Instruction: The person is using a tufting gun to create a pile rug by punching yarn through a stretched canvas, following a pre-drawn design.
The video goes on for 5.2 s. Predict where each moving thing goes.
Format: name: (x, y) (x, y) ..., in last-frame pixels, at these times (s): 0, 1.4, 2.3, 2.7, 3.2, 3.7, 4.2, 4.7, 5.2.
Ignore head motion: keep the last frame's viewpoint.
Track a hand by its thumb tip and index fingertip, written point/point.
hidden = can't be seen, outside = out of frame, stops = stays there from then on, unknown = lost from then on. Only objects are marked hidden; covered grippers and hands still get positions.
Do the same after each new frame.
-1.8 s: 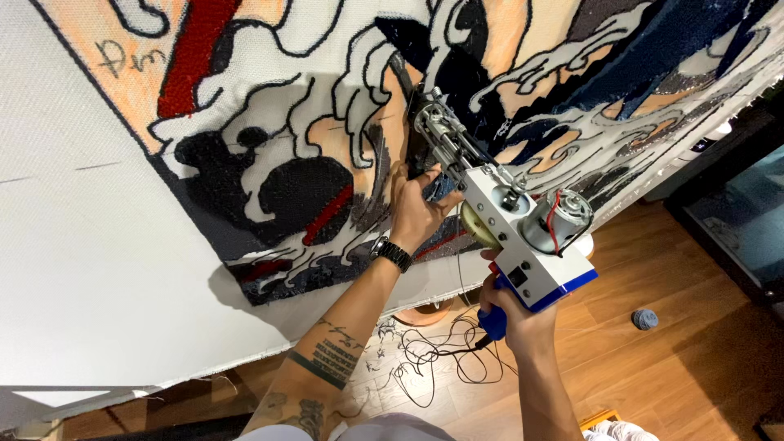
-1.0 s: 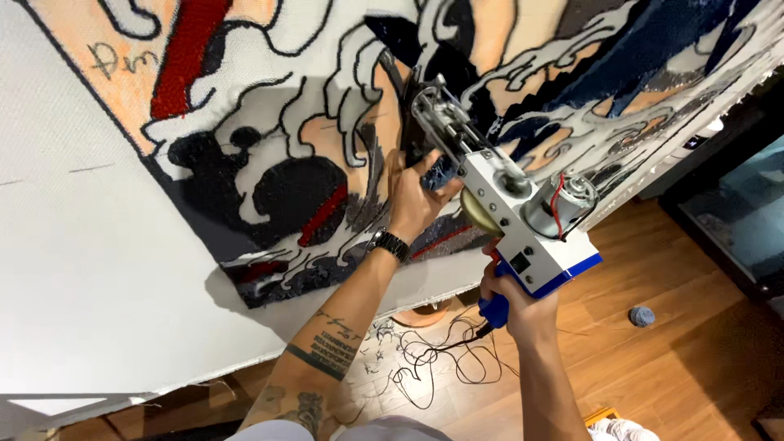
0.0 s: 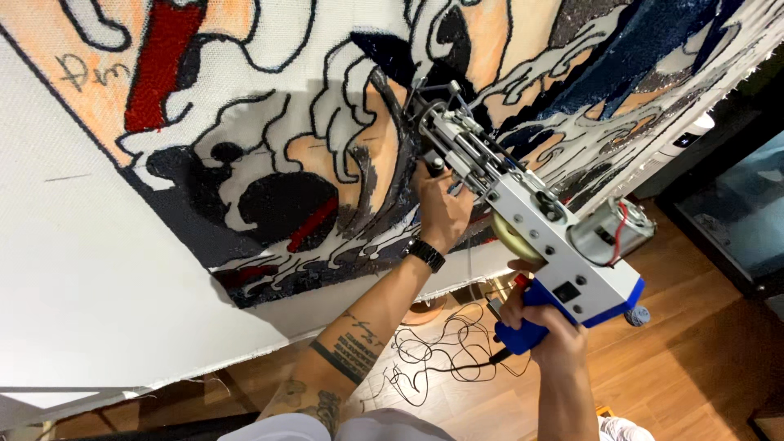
white and blue tufting gun: (539, 224) (561, 243) (527, 226) (514, 218) (487, 204) (486, 208) (484, 211) (490, 202) (512, 214)
left hand: (452, 176)/(425, 157) (429, 161)/(409, 133) (415, 173)/(402, 138) (409, 177)/(398, 160) (396, 166)/(391, 193) (390, 157)/(374, 185) (390, 158)/(373, 187) (394, 148)/(375, 174) (415, 157)/(390, 172)
right hand: (525, 310)/(509, 268) (559, 324)/(547, 283) (530, 310)/(528, 262) (514, 294)/(508, 267) (475, 282)/(478, 272) (465, 281)/(467, 273) (469, 283)/(471, 267) (472, 273)/(478, 255) (489, 289)/(492, 262)

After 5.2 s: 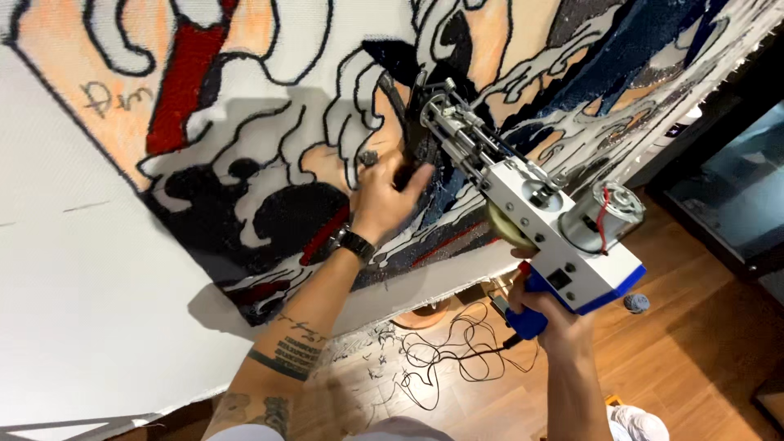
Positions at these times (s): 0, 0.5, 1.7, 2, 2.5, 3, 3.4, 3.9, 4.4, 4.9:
white and blue tufting gun: (534, 217) (578, 235) (569, 236) (561, 232) (543, 219) (510, 203) (489, 202) (506, 211) (491, 219) (501, 216)
left hand: (432, 166)/(407, 182) (419, 117)/(412, 104) (415, 145)/(415, 129) (412, 154)/(412, 141) (404, 158)/(404, 145) (410, 165)/(410, 201) (398, 161)/(388, 193) (405, 166)/(397, 197) (403, 177)/(388, 174) (403, 164)/(389, 194)
right hand: (517, 292)/(518, 266) (575, 321)/(568, 273) (573, 316)/(566, 265) (566, 314)/(552, 267) (546, 303)/(534, 267) (509, 280)/(513, 274) (473, 270)/(524, 250) (498, 284)/(503, 270) (486, 284)/(479, 261) (491, 287)/(486, 268)

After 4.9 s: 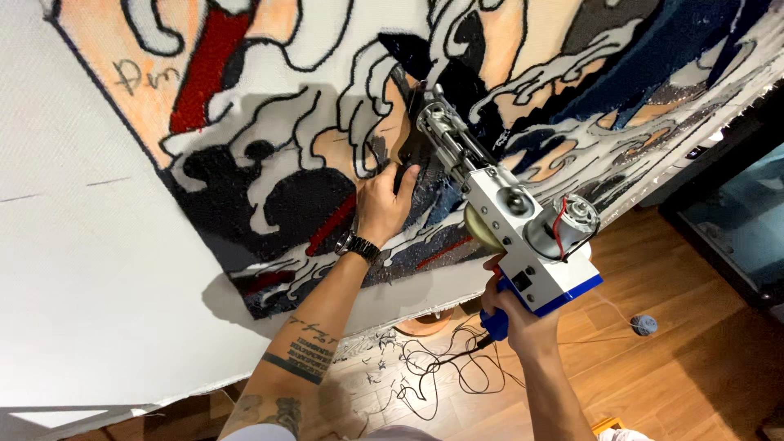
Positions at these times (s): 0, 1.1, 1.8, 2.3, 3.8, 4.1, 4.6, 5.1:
white and blue tufting gun: (506, 222) (533, 235) (574, 257) (549, 239) (537, 227) (512, 213) stops
left hand: (413, 165)/(398, 193) (485, 212)/(461, 192) (504, 200)/(505, 204) (480, 204)/(487, 199) (471, 199)/(469, 196) (458, 184)/(460, 187) (459, 185)/(446, 170) (460, 187)/(441, 164)
right hand: (491, 292)/(487, 272) (514, 309)/(511, 276) (562, 340)/(550, 299) (535, 323)/(528, 288) (527, 307)/(517, 273) (510, 295)/(516, 274) (495, 286)/(501, 289) (499, 292)/(493, 272)

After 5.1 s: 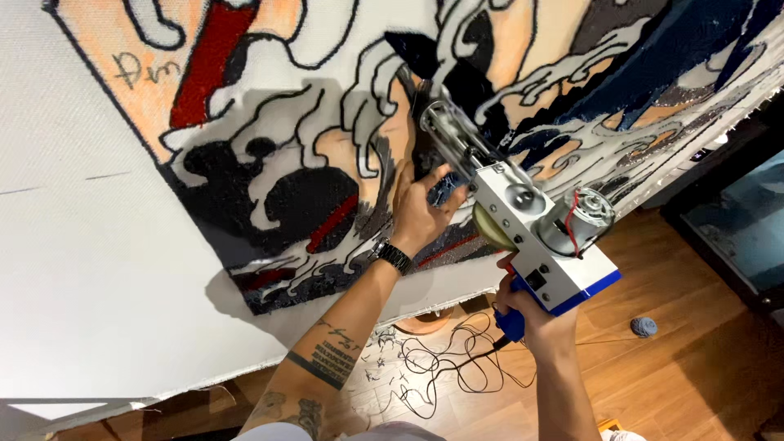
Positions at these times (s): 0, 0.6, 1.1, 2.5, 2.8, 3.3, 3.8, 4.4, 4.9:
white and blue tufting gun: (516, 217) (523, 206) (556, 235) (587, 253) (579, 249) (572, 242) (556, 229) (518, 206) (518, 212)
left hand: (464, 187)/(446, 163) (466, 178)/(449, 149) (473, 181)/(440, 164) (498, 210)/(499, 202) (487, 216)/(492, 209) (480, 223)/(490, 210) (490, 219)/(481, 203) (470, 197)/(456, 168) (474, 193)/(448, 162)
right hand: (503, 293)/(498, 273) (509, 283)/(507, 272) (544, 317)/(528, 275) (578, 342)/(553, 297) (574, 333)/(558, 290) (572, 328)/(552, 283) (559, 314)/(540, 274) (502, 284)/(507, 279) (506, 291)/(509, 278)

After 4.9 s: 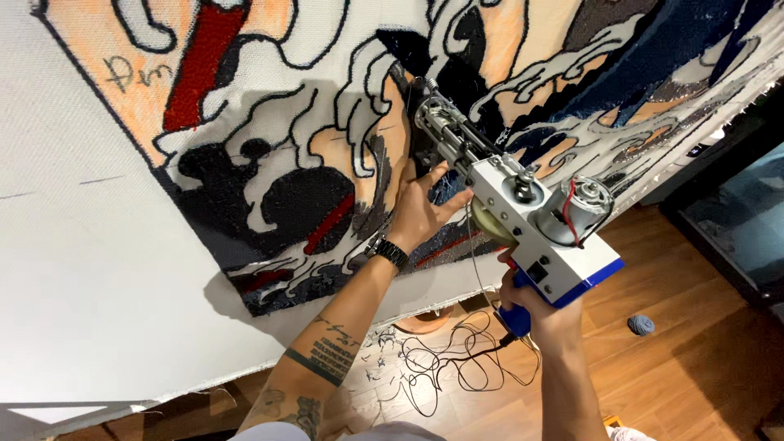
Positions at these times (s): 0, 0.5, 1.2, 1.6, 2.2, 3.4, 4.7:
white and blue tufting gun: (514, 209) (516, 204) (558, 227) (587, 242) (563, 229) (507, 205) (513, 205)
left hand: (471, 191)/(445, 160) (473, 188)/(449, 149) (460, 176)/(457, 164) (499, 192)/(495, 188) (491, 199)/(490, 197) (469, 180)/(450, 150) (469, 181)/(439, 152)
right hand: (504, 289)/(506, 275) (511, 284)/(507, 282) (547, 322)/(532, 268) (585, 336)/(564, 288) (558, 323)/(540, 278) (500, 287)/(500, 285) (502, 290)/(506, 275)

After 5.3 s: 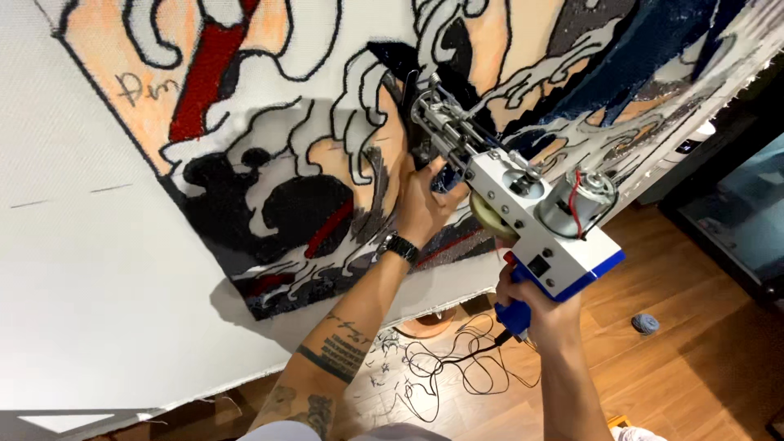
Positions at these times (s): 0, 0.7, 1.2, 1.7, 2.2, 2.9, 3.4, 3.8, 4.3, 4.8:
white and blue tufting gun: (513, 206) (572, 240) (552, 225) (531, 213) (500, 205) (505, 210) (508, 203) (514, 201) (546, 235) (586, 244)
left hand: (463, 182)/(439, 156) (494, 198)/(489, 190) (480, 199)/(474, 195) (464, 181)/(460, 183) (436, 175)/(423, 163) (454, 181)/(432, 155) (459, 176)/(434, 148) (464, 175)/(436, 151) (469, 191)/(440, 173) (516, 196)/(509, 186)
right hand: (501, 287)/(503, 276) (568, 325)/(547, 281) (551, 312)/(533, 269) (527, 295)/(521, 257) (486, 277)/(488, 281) (489, 286)/(492, 281) (495, 286)/(497, 268) (499, 289)/(503, 271) (540, 322)/(522, 275) (580, 333)/(564, 291)

